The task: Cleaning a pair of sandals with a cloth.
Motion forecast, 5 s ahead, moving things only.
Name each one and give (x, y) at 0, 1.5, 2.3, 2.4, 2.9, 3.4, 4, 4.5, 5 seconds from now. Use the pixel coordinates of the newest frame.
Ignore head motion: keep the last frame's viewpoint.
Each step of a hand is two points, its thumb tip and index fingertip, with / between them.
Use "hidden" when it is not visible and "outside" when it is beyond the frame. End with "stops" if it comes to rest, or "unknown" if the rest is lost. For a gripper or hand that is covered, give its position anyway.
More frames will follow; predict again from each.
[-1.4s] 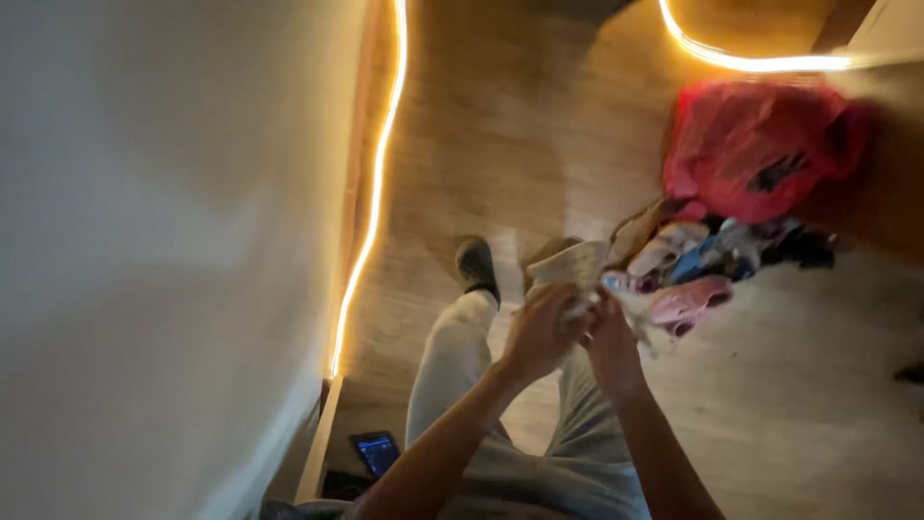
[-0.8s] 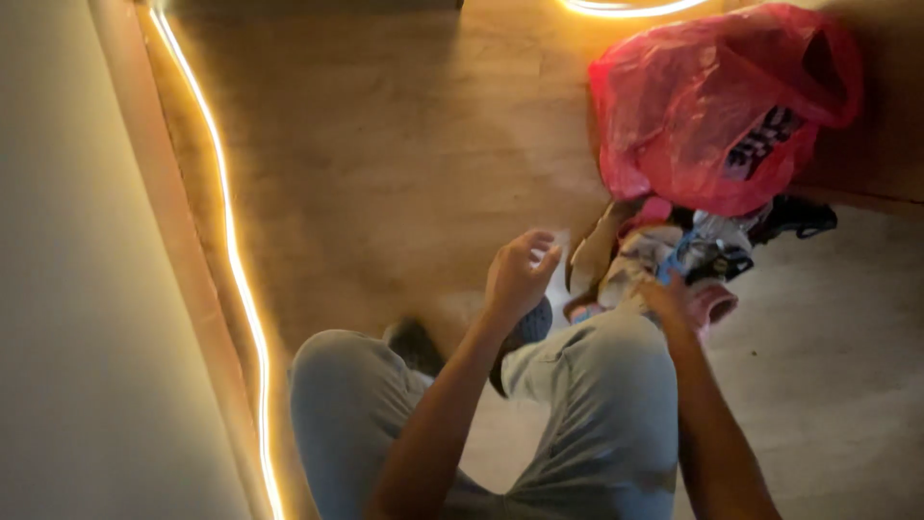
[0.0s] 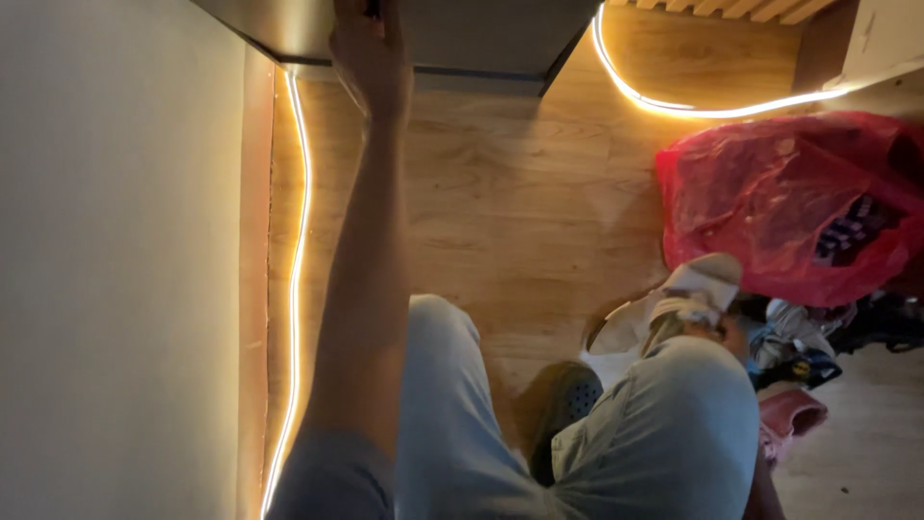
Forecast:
beige strappy wedge sandal: (690, 296) (464, 143) (466, 134) (447, 106) (360, 91) (366, 83) (367, 127) (436, 144) (437, 141)
light grey cloth: (679, 318) (478, 237) (620, 148) (493, 186) (379, 135) (406, 120) (434, 117) (449, 51) (542, 50)
black flip-down cabinet door with red-brown inside: (419, 36) (281, 19) stops
right hand: (697, 309)/(716, 297) (472, 203)/(483, 172) (630, 205)/(666, 118) (528, 288)/(535, 187) (338, 218)/(355, 143) (361, 198)/(388, 116) (446, 166)/(447, 121) (459, 90)/(481, 22) (559, 58)/(549, 68)

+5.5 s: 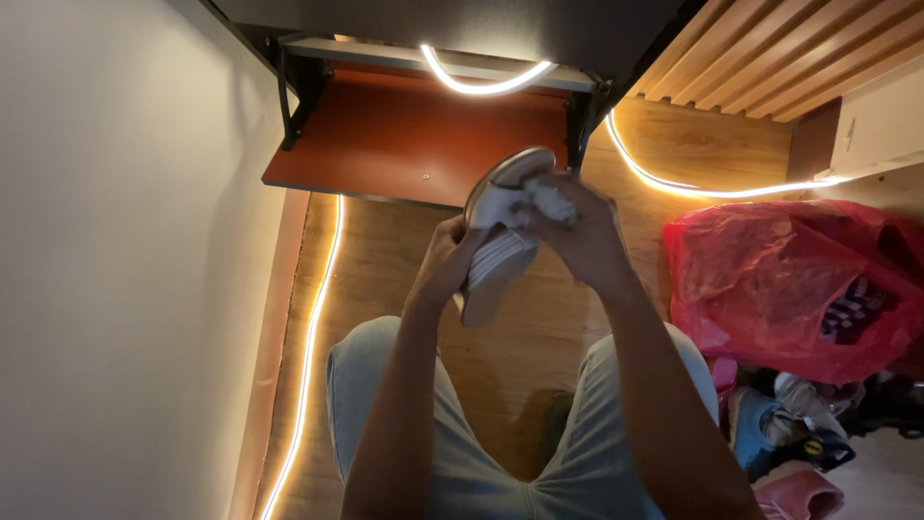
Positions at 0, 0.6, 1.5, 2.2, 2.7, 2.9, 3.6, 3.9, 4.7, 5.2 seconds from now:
beige strappy wedge sandal: (502, 235) (512, 198) (445, 225) (449, 222) (453, 217) (455, 219) (461, 225) (479, 235) (474, 220) (479, 161)
light grey cloth: (546, 199) (570, 229) (505, 199) (511, 222) (535, 197) (524, 203) (530, 234) (544, 289) (539, 260) (541, 251)
left hand: (489, 221)/(497, 233) (511, 230)/(502, 226) (468, 207)/(472, 202) (479, 210)/(484, 212) (448, 202)/(451, 201) (454, 204)/(454, 204) (486, 212)/(487, 219) (521, 232)/(522, 240) (492, 210)/(488, 204) (436, 213)/(424, 186)
right hand: (527, 210)/(542, 175) (563, 191)/(561, 187) (512, 209)/(532, 174) (529, 220)/(520, 179) (556, 197)/(563, 159) (537, 213)/(553, 145) (535, 222)/(544, 194) (540, 240)/(534, 201) (541, 233)/(545, 169) (546, 201)/(539, 191)

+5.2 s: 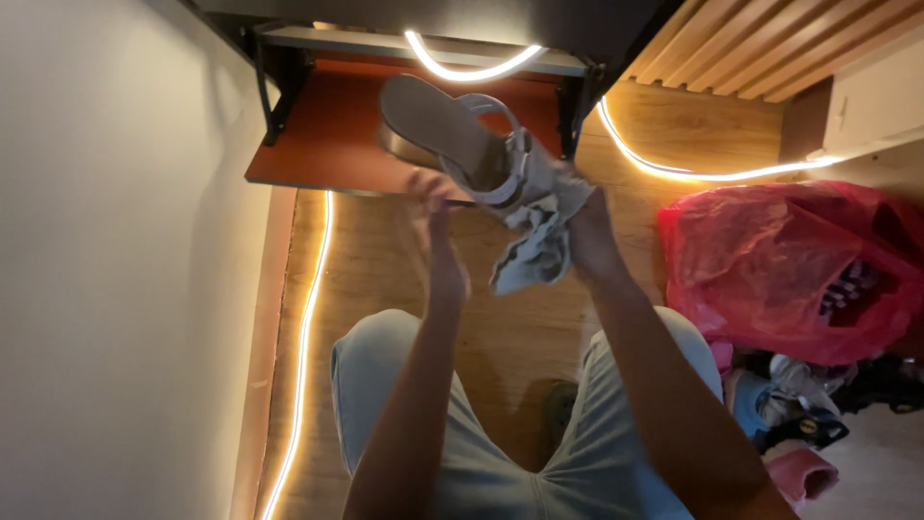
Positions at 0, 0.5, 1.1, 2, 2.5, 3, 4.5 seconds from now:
beige strappy wedge sandal: (472, 149) (397, 166) (426, 179) (399, 166) (434, 172) (423, 160) (491, 199)
light grey cloth: (537, 240) (437, 259) (447, 270) (448, 259) (458, 251) (470, 246) (559, 157)
left hand: (429, 202)/(417, 176) (412, 214)/(423, 194) (379, 216)/(393, 215) (383, 199)/(405, 188) (403, 208)/(424, 199) (399, 190)/(424, 172) (437, 195)/(498, 185)
right hand: (541, 189)/(534, 179) (444, 286)/(452, 235) (450, 293)/(441, 255) (446, 296)/(437, 257) (452, 273)/(444, 240) (456, 269)/(455, 241) (571, 171)/(548, 157)

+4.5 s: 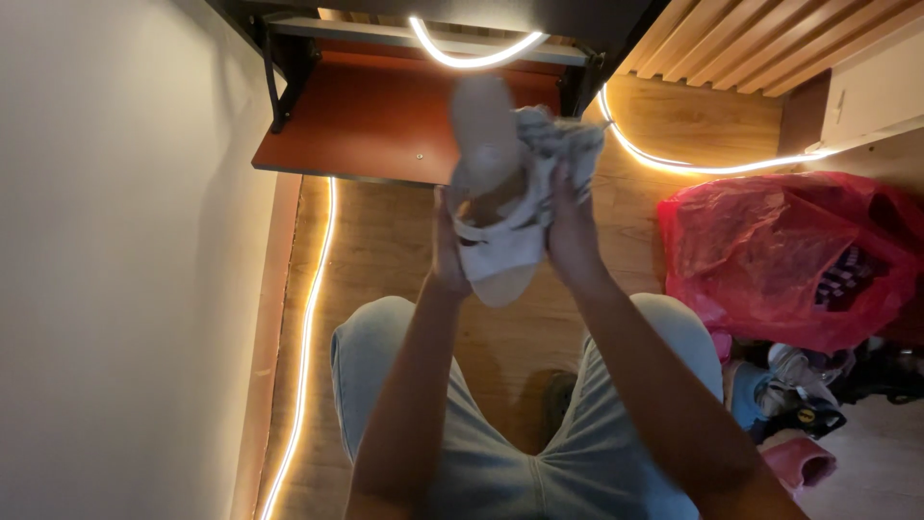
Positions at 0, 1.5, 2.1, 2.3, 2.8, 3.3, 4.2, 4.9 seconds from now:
beige strappy wedge sandal: (492, 195) (512, 187) (470, 171) (513, 190) (540, 233) (540, 230) (497, 220) (372, 188)
light grey cloth: (560, 152) (519, 173) (470, 223) (510, 180) (581, 136) (578, 138) (545, 148) (438, 244)
left hand: (437, 191)/(498, 181) (490, 196)/(487, 175) (454, 180)/(473, 180) (478, 185)/(488, 187) (536, 234)/(527, 211) (528, 240)/(526, 217) (487, 215)/(519, 212) (329, 201)/(367, 162)
right hand: (573, 165)/(549, 152) (504, 204)/(519, 162) (475, 261)/(463, 228) (503, 209)/(510, 160) (566, 154)/(569, 141) (574, 157)/(575, 142) (552, 174)/(540, 158) (456, 261)/(452, 232)

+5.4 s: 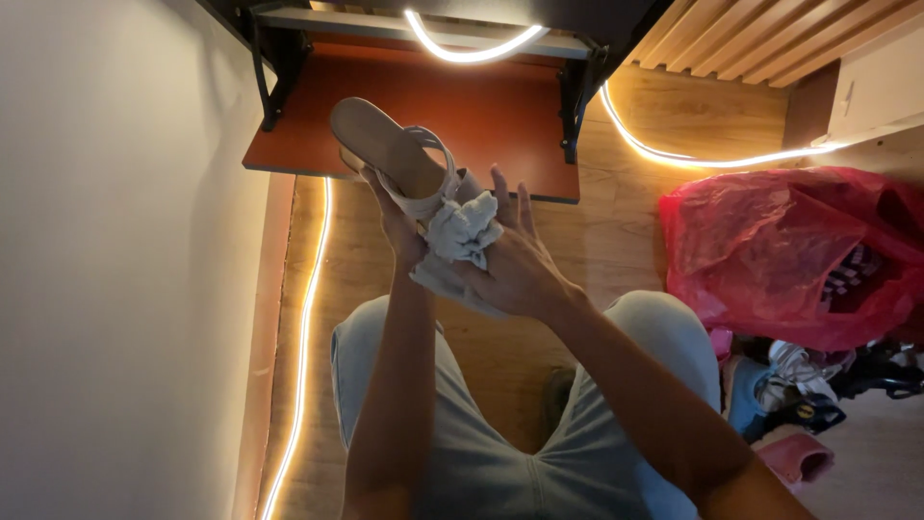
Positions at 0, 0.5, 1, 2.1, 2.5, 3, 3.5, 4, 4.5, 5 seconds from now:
beige strappy wedge sandal: (407, 170) (388, 183) (376, 171) (371, 165) (386, 171) (420, 170) (414, 176) (393, 176) (411, 180) (403, 175)
light grey cloth: (462, 243) (532, 177) (442, 235) (445, 215) (437, 254) (449, 262) (471, 246) (468, 267) (460, 287) (461, 266)
left hand: (383, 183)/(376, 164) (344, 179)/(376, 146) (336, 183)/(370, 156) (334, 176)/(372, 145) (341, 178)/(377, 155) (372, 173)/(417, 156) (361, 172)/(398, 153) (351, 178)/(387, 148) (362, 173)/(406, 149) (354, 171)/(394, 144)
right hand: (453, 270)/(442, 229) (517, 222)/(517, 199) (456, 274)/(444, 246) (475, 252)/(455, 240) (460, 291)/(441, 250) (444, 290)/(443, 245) (458, 274)/(446, 241) (490, 222)/(493, 188) (471, 254)/(460, 232) (468, 252)/(460, 230)

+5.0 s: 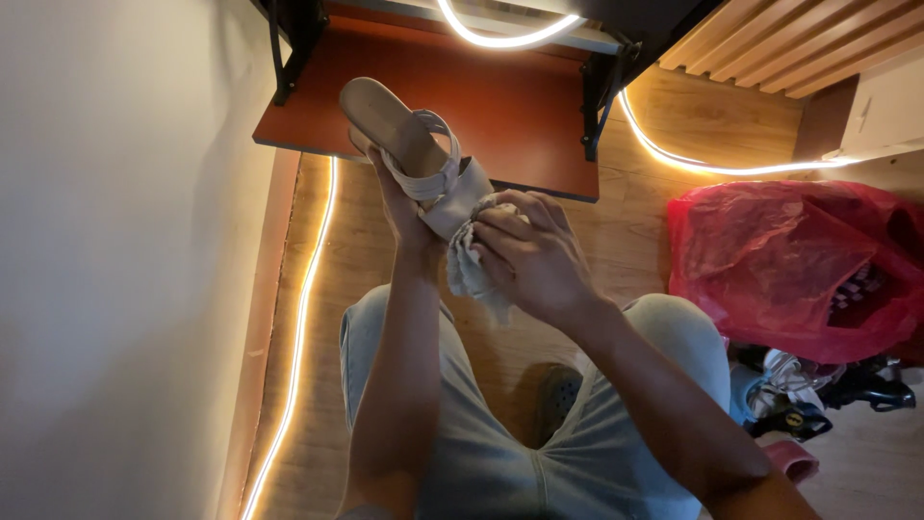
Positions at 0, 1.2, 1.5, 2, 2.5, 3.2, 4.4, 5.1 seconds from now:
beige strappy wedge sandal: (420, 163) (440, 163) (454, 173) (540, 255) (508, 181) (441, 141) (486, 152) (421, 151)
light grey cloth: (476, 260) (486, 258) (567, 198) (570, 149) (625, 141) (488, 209) (511, 183) (468, 215)
left hand: (370, 156)/(413, 130) (389, 158)/(431, 135) (415, 151)/(456, 140) (530, 189)/(566, 207) (461, 170)/(519, 170) (392, 157)/(455, 137) (436, 153)/(511, 152) (367, 158)/(418, 128)
right hand: (484, 246)/(478, 224) (475, 247)/(472, 231) (593, 186)/(581, 175) (566, 166)/(566, 127) (614, 158)/(599, 136) (482, 239)/(486, 184) (466, 252)/(474, 198) (451, 255)/(440, 200)

